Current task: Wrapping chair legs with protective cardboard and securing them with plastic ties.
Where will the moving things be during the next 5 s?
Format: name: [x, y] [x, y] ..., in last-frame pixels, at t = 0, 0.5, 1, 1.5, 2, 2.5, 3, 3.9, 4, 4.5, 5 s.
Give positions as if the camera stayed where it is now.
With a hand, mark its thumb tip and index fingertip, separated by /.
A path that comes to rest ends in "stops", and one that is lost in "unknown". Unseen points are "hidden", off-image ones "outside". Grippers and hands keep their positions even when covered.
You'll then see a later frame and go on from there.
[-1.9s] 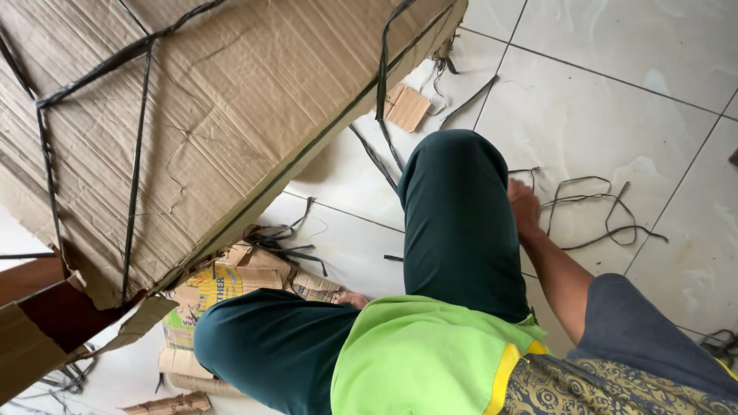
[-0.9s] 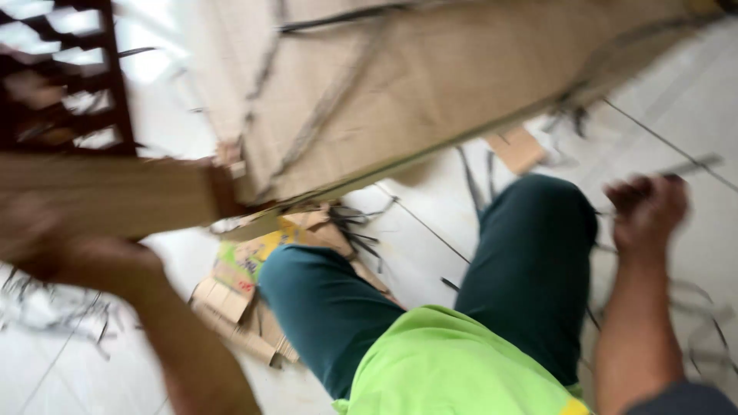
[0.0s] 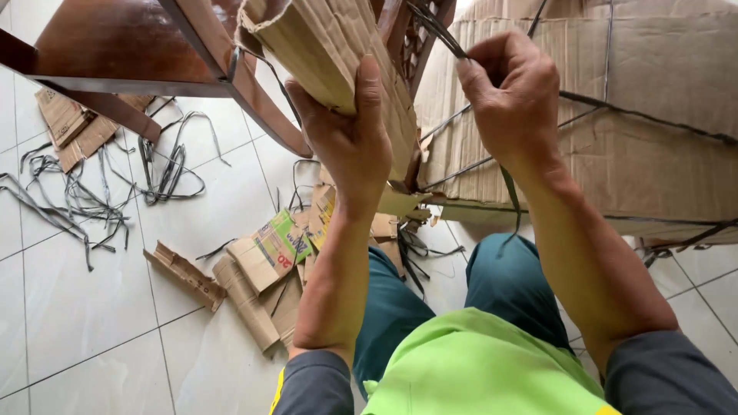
black plastic tie: [459, 54] [470, 146] [466, 148] [388, 68] [330, 136] [370, 127] [369, 104] [355, 147] [356, 152] [352, 141] [349, 150]
long brown cardboard wrap: [334, 63] [353, 80] [354, 82] [336, 76] [329, 88] [330, 98] stops
left hand: [371, 74]/[327, 67] [324, 67]/[319, 40] [325, 73]/[308, 54] [279, 70]/[270, 54] [332, 146]/[342, 139] [350, 141]/[366, 158] [369, 162]/[380, 161] [347, 147]/[364, 143] [347, 154]/[364, 146] [346, 154]/[342, 136] [352, 157]/[341, 140]
right hand: [463, 69]/[469, 69] [395, 28]/[374, 32] [400, 38]/[364, 45] [352, 142]/[378, 118] [352, 121]/[386, 107] [388, 217]/[385, 219] [345, 147]/[357, 140] [393, 150]/[369, 129] [389, 145]/[355, 129] [381, 160]/[369, 132] [379, 131]/[363, 138]

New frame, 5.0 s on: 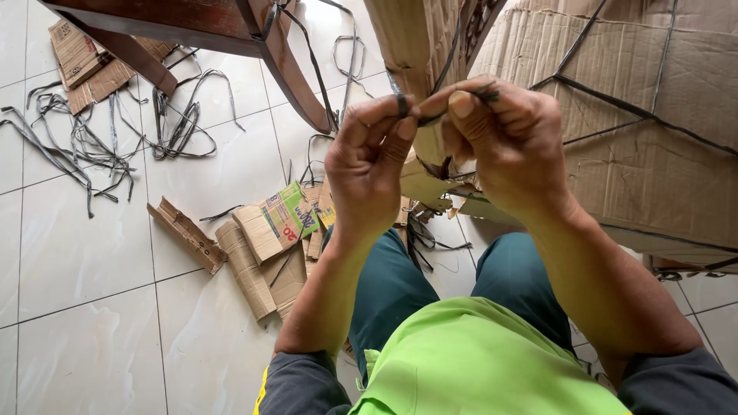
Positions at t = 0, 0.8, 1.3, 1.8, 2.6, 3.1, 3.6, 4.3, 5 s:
black plastic tie: [424, 113] [423, 81] [421, 90] [416, 94] [424, 106] [421, 96] [422, 106] [426, 105] [417, 104]
long brown cardboard wrap: [417, 48] [417, 48] [417, 48] [417, 48] [417, 48] [417, 48] [417, 48] [417, 48] [433, 106]
left hand: [410, 126]/[402, 106] [401, 152]/[413, 145] [429, 128]/[440, 127] [409, 102]/[428, 121] [425, 111]/[431, 130] [411, 120]/[412, 116] [411, 128]/[420, 117] [415, 133]/[405, 118] [425, 194]/[396, 140]
right hand: [454, 99]/[428, 106] [498, 96]/[496, 117] [470, 171]/[463, 111] [425, 193]/[407, 176] [463, 100]/[458, 103] [429, 118]/[422, 110] [426, 121]/[431, 106] [459, 91]/[449, 97] [447, 196]/[450, 174]

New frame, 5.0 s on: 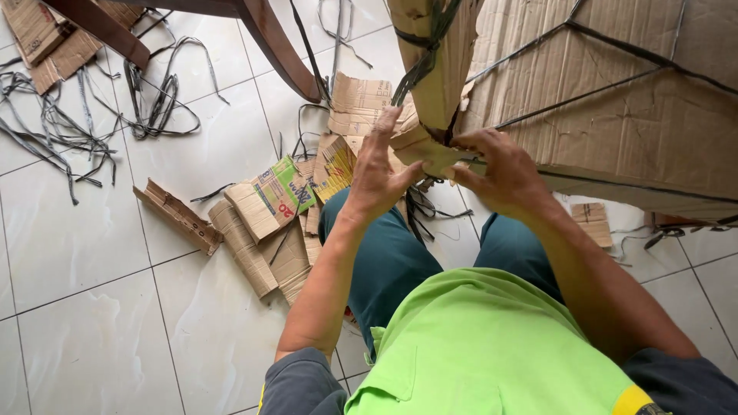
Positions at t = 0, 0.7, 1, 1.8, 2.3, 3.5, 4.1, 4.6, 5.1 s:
black plastic tie: hidden hidden hidden [578, 236] [578, 236] [578, 236] [578, 236] [578, 236] [555, 235]
long brown cardboard wrap: [438, 63] [430, 72] [430, 79] [396, 57] [390, 75] [465, 102] [440, 98] [428, 97] [432, 96]
left hand: [429, 164]/[395, 106] [457, 121]/[435, 119] [460, 121]/[438, 124] [410, 135]/[417, 124] [450, 119]/[417, 106] [473, 123]/[456, 110] [453, 117]/[427, 105] [446, 118]/[415, 106] [450, 118]/[416, 106]
right hand: [452, 165]/[454, 142] [477, 109]/[491, 92] [438, 145]/[463, 102] [434, 135]/[482, 84] [484, 217]/[479, 202] [574, 300]/[586, 292] [479, 229]/[473, 209] [480, 259]/[474, 257] [514, 242]/[517, 245]

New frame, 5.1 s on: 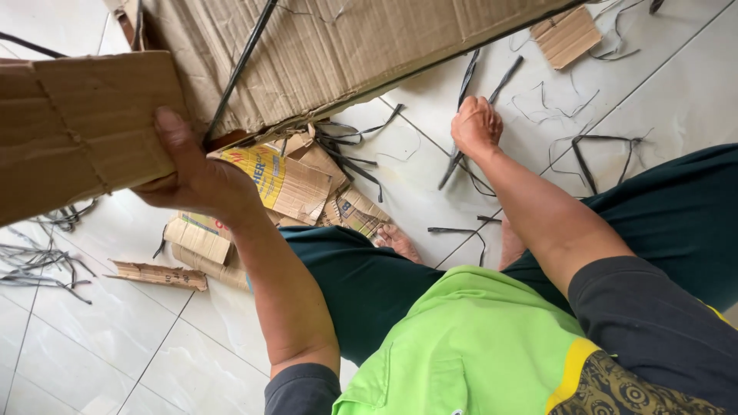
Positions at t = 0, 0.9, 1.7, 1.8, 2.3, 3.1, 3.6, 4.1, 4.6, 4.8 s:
black plastic tie: [470, 121] hidden hidden hidden outside hidden hidden hidden outside outside
long brown cardboard wrap: [81, 133] outside outside outside outside stops
left hand: [166, 115]/[106, 137] [153, 161]/[142, 157] [85, 183]/[97, 201] [87, 176]/[106, 194] [86, 202]/[136, 201] [184, 239]/[211, 243] [175, 267]/[176, 238] [183, 223]/[214, 223] [154, 236]/[176, 220] [176, 233]/[157, 222]
right hand: [461, 113]/[467, 114] [295, 33]/outside [117, 94]/[83, 83] [123, 95]/[89, 75] [197, 217]/[183, 215] [206, 240]/[173, 220] [162, 256]/[176, 248] [229, 242]/[216, 230] [222, 208]/[189, 200] [183, 223]/[183, 210]

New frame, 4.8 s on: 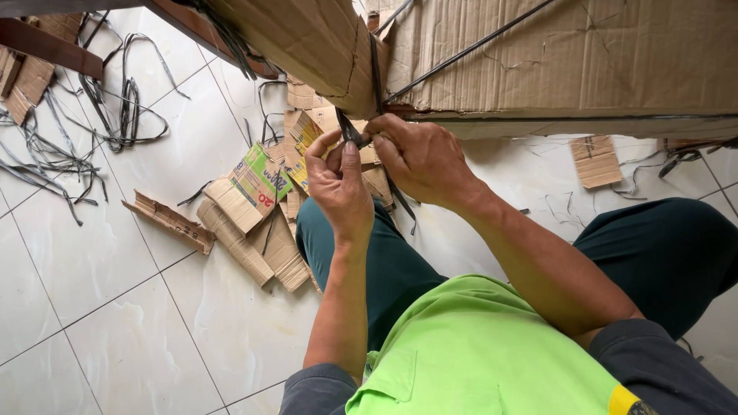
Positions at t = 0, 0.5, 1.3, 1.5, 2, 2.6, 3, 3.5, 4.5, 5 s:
black plastic tie: [362, 131] [364, 117] [365, 100] [367, 106] [366, 111] [363, 113] [354, 112] [360, 113] [368, 82] [364, 79]
left hand: [349, 146]/[338, 134] [358, 145]/[341, 130] [361, 156]/[366, 161] [383, 141]/[386, 144] [370, 131]/[366, 131] [363, 125]/[367, 142] [354, 124]/[357, 120] [362, 128]/[373, 135] [329, 140]/[315, 136] [460, 143]/[446, 105]
right hand: [378, 134]/[368, 132] [367, 130]/[360, 135] [428, 105]/[424, 108] [413, 153]/[409, 154] [408, 175]/[404, 174] [392, 110]/[401, 111] [382, 120]/[366, 108] [362, 122]/[371, 115] [407, 42]/[401, 45] [569, 72]/[600, 24]

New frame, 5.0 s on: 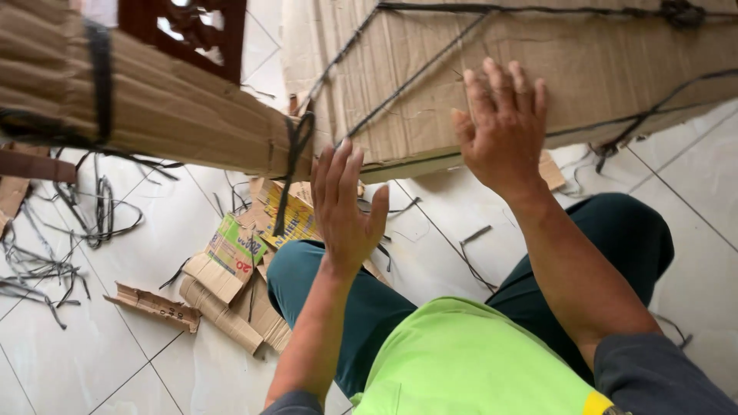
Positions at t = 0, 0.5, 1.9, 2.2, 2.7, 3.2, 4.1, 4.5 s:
cardboard piece with yellow print: [291, 219] [291, 219] [291, 219] [287, 220] [290, 222] [282, 229] stops
left hand: [379, 184]/[358, 155] [360, 214]/[357, 197] [336, 212]/[335, 211] [318, 211]/[314, 213] [342, 209]/[304, 205] [312, 224]/[290, 206] [317, 221]/[316, 223] [328, 214]/[311, 210]
right hand: [456, 107]/[471, 64] [471, 118]/[476, 79] [465, 107]/[460, 73] [463, 106]/[460, 76] [463, 107]/[460, 76] [464, 106]/[464, 76] [469, 112]/[468, 80] [470, 110]/[467, 77]

